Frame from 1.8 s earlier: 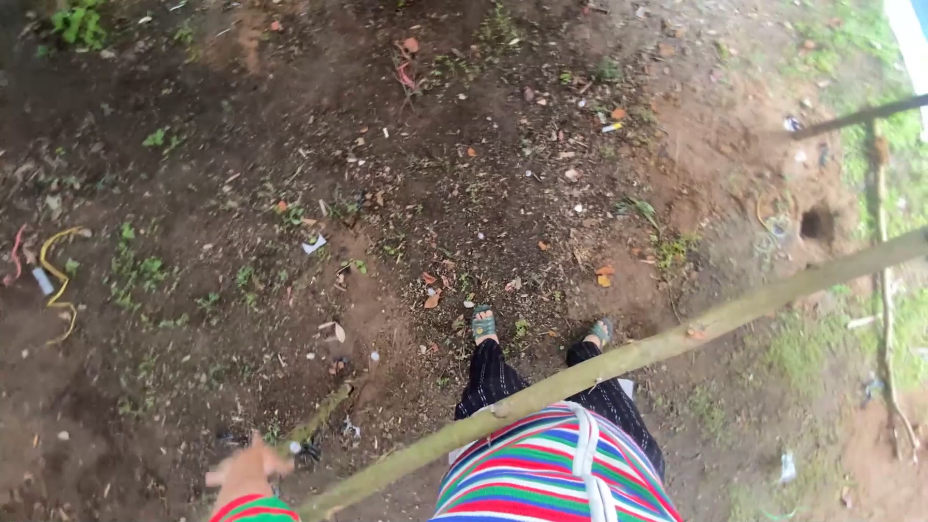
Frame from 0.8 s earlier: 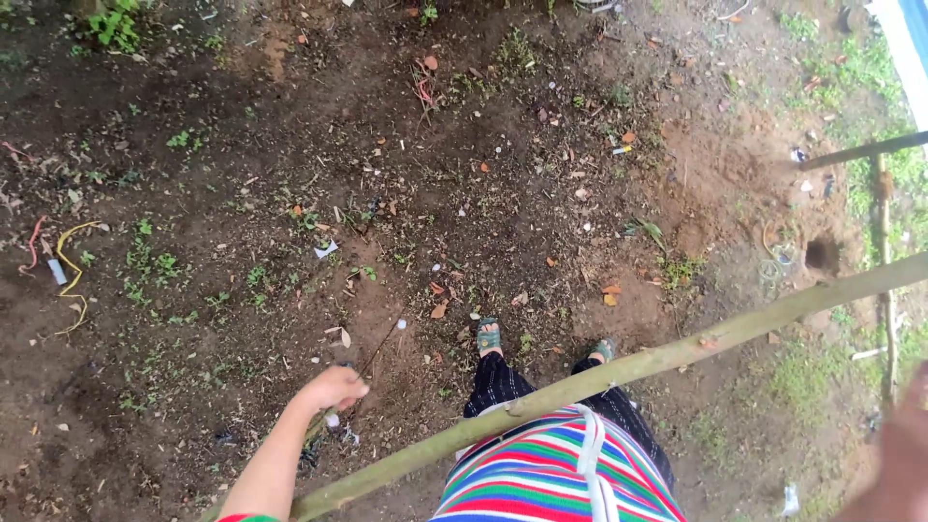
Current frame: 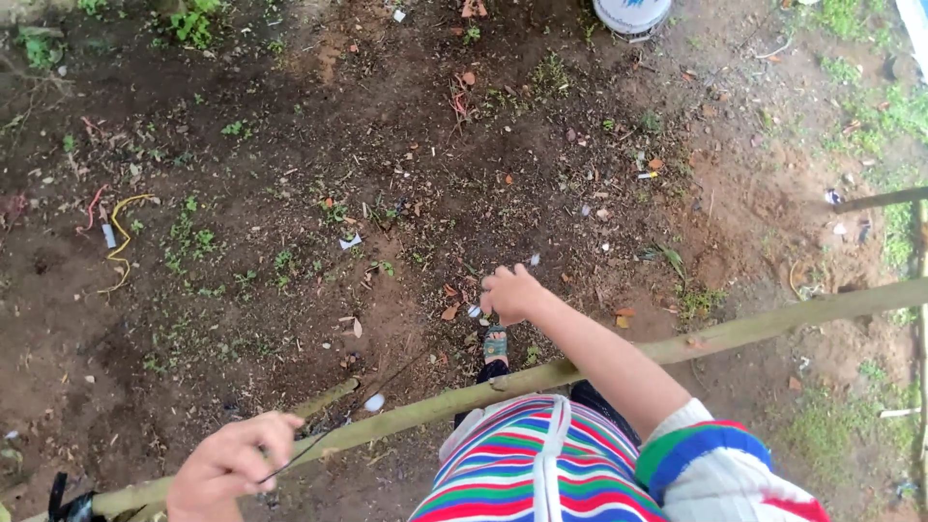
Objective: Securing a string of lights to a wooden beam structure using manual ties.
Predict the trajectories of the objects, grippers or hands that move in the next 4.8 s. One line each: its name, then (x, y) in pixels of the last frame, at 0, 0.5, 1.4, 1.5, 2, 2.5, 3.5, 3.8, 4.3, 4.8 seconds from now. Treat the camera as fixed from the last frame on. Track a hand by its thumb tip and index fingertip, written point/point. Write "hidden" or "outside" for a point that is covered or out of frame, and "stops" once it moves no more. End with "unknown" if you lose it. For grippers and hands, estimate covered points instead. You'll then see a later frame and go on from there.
black wire string of lights with white bulbs: (384, 389) (375, 406) (542, 289) (598, 320) (683, 344) (830, 325) outside outside outside outside
left hand: (265, 481)/(271, 492) (256, 520)/outside (557, 235)/(542, 233) (622, 245)/(591, 247) (705, 309)/(700, 312) (863, 322)/(876, 316) outside outside outside outside
right hand: (503, 323)/(483, 312) (454, 371)/(408, 359) (563, 332)/(577, 334) (582, 363)/(597, 377) (666, 465)/(670, 462) (898, 263)/(873, 261) outside outside outside outside

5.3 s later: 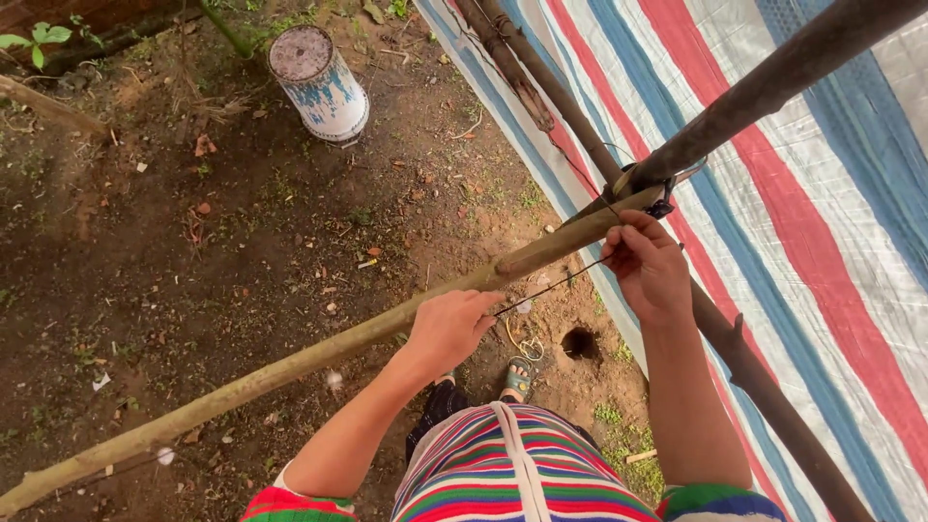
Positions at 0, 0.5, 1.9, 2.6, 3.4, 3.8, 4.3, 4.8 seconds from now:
black wire string of lights with white bulbs: (544, 290) (529, 301) (565, 285) (574, 279) (565, 274) (564, 268) stops
left hand: (492, 316)/(499, 296) (508, 162)/(510, 156) (585, 132)/(591, 124) (602, 118)/(610, 111) (588, 157)/(590, 148) (596, 173)/(609, 149) (595, 165)/(600, 155) (577, 187)/(580, 172)
right hand: (626, 231)/(625, 215) (613, 237)/(610, 221) (646, 244)/(667, 226) (660, 242)/(660, 224) (646, 242)/(657, 229) (645, 235)/(660, 223) (641, 234)/(644, 213) (633, 236)/(639, 213)

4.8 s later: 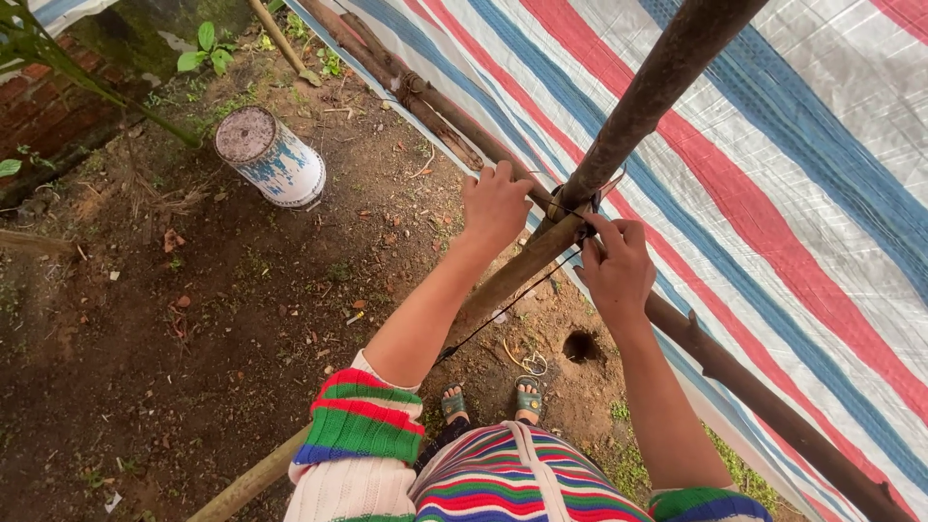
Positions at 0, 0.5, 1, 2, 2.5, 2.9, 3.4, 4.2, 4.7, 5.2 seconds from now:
black wire string of lights with white bulbs: (531, 287) (527, 286) (517, 294) (434, 365) (447, 366) (469, 380) (471, 379) (445, 374) (416, 375) (406, 374)
black tie strip: (448, 351) hidden hidden (443, 358) (438, 376) (455, 405) (458, 418) (389, 418) (355, 388) (382, 352)
left hand: (528, 204)/(526, 189) (543, 224)/(553, 190) (492, 261)/(510, 235) (456, 411)/(460, 395) (414, 395)/(422, 383) (459, 400)/(464, 375) (466, 388)/(471, 372) (437, 391)/(438, 381) (410, 385)/(408, 385) (401, 375)/(396, 367)
right hand: (591, 240)/(591, 217) (579, 243)/(594, 215) (597, 258)/(608, 230) (463, 359)/(462, 344) (462, 378)/(466, 378) (492, 406)/(490, 404) (511, 410)/(506, 403) (475, 394)/(452, 386) (433, 336)/(423, 332) (420, 310)/(418, 308)

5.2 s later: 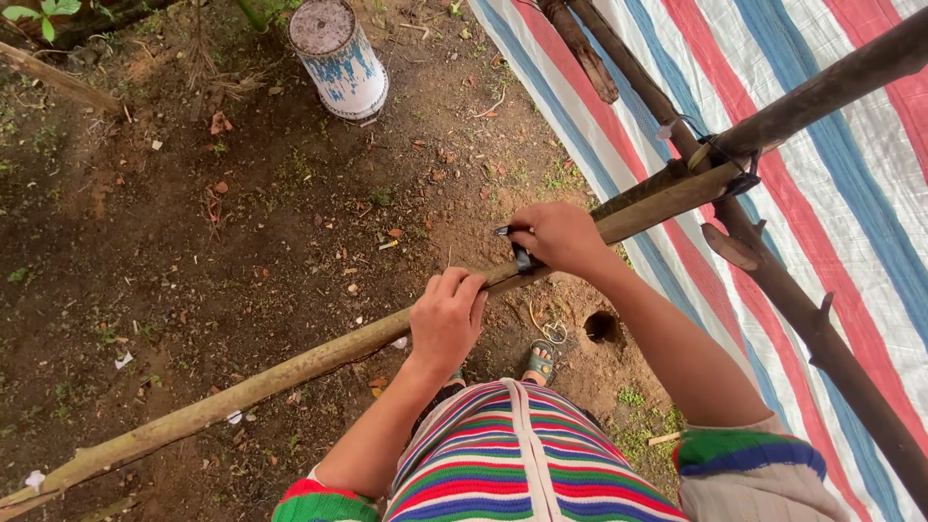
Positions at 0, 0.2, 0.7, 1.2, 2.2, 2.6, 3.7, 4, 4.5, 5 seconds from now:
black wire string of lights with white bulbs: (490, 293) (490, 291) (414, 338) (417, 339) (416, 341) (415, 343) (414, 336) stops
black tie strip: (519, 254) (520, 250) (526, 255) (522, 263) (524, 262) (523, 267) (517, 263) (516, 261) (534, 276) (532, 275)
left hand: (485, 293)/(483, 284) (487, 290)/(486, 269) (521, 288)/(522, 252) (529, 289)/(523, 250) (518, 289)/(521, 248) (516, 288)/(524, 248) (516, 286)/(532, 259) (524, 284)/(530, 258) stops
right hand: (513, 236)/(509, 235) (510, 235)/(508, 233) (510, 217)/(515, 210) (532, 287)/(541, 269) (538, 293)/(538, 271) (519, 280)/(512, 272) (543, 276)/(531, 302) (544, 278)/(523, 287) (543, 287)/(548, 268) (534, 290)/(537, 288)

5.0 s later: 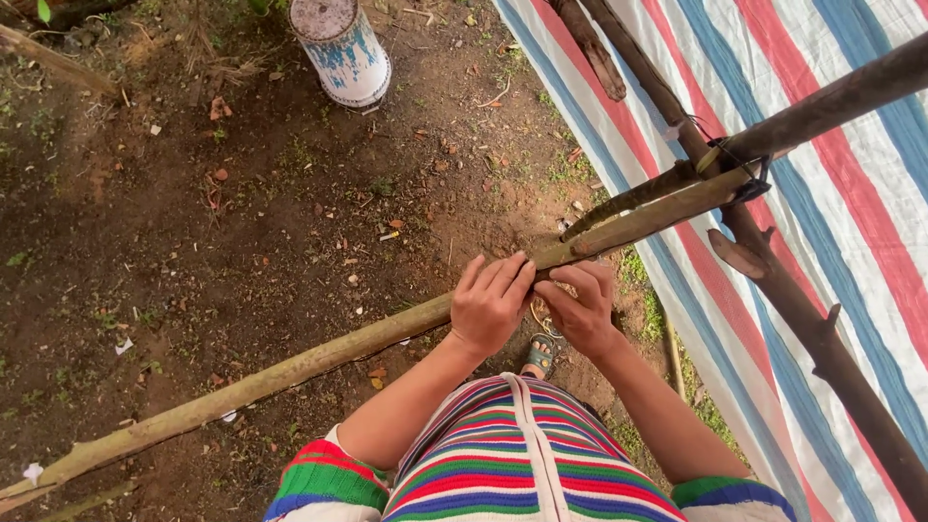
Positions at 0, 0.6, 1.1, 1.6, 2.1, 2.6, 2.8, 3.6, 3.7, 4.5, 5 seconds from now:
black wire string of lights with white bulbs: (409, 339) (407, 338) (409, 339) (410, 340) (356, 362) (356, 362) (356, 362) (356, 362) (356, 362) (143, 460) (86, 467)
black tie strip: (535, 276) (524, 274) (522, 267) (525, 271) (519, 261) (528, 268) (528, 268) (528, 268) (528, 268) (528, 268) hidden
left hand: (534, 283)/(534, 265) (534, 284)/(527, 268) (531, 284)/(520, 240) (542, 283)/(526, 252) (543, 276)/(531, 256) (493, 305)/(484, 245) (344, 360)/(339, 309) (211, 468)/(201, 441) (203, 463)/(192, 434) (112, 483)/(126, 472) (86, 445)/(98, 441)
right hand: (537, 290)/(540, 289) (526, 278)/(536, 276) (531, 265)/(539, 257) (601, 278)/(602, 274) (575, 293)/(571, 276) (548, 311)/(540, 299) (494, 337)/(487, 328) (333, 397)/(322, 385) (325, 407)/(313, 396) (266, 425)/(260, 414) (193, 436)/(187, 423)

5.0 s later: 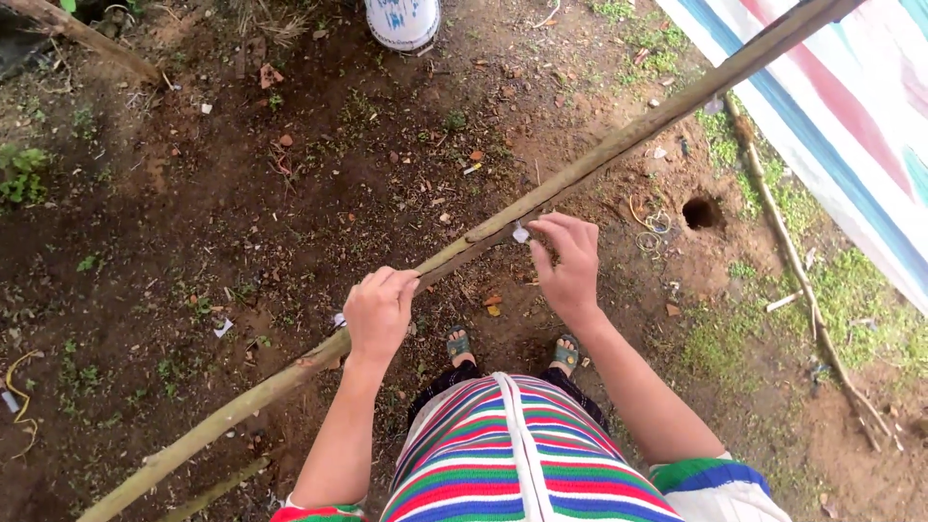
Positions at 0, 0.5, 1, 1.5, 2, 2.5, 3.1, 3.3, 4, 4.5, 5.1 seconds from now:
black wire string of lights with white bulbs: (486, 248) (424, 261) (359, 305) (323, 325) (301, 329) (288, 329) (298, 347) (333, 329) (348, 346) (340, 344) (347, 332)
left hand: (414, 278)/(416, 279) (388, 290)/(390, 286) (347, 314)/(357, 305) (319, 337)/(329, 302) (275, 355)/(290, 343) (217, 380)/(227, 374) (245, 400)/(260, 377) (341, 340)/(342, 323) (353, 341)/(360, 338) (332, 350)/(336, 342) (327, 363)/(330, 354)
right hand: (532, 239)/(531, 222) (482, 243)/(482, 233) (406, 297)/(398, 276) (403, 299)/(397, 279) (404, 298)/(398, 278) (403, 298)/(398, 278) (397, 301)/(393, 284) (394, 304)/(389, 286) (403, 309)/(387, 285) (416, 290)/(411, 287) (415, 266)/(413, 261)

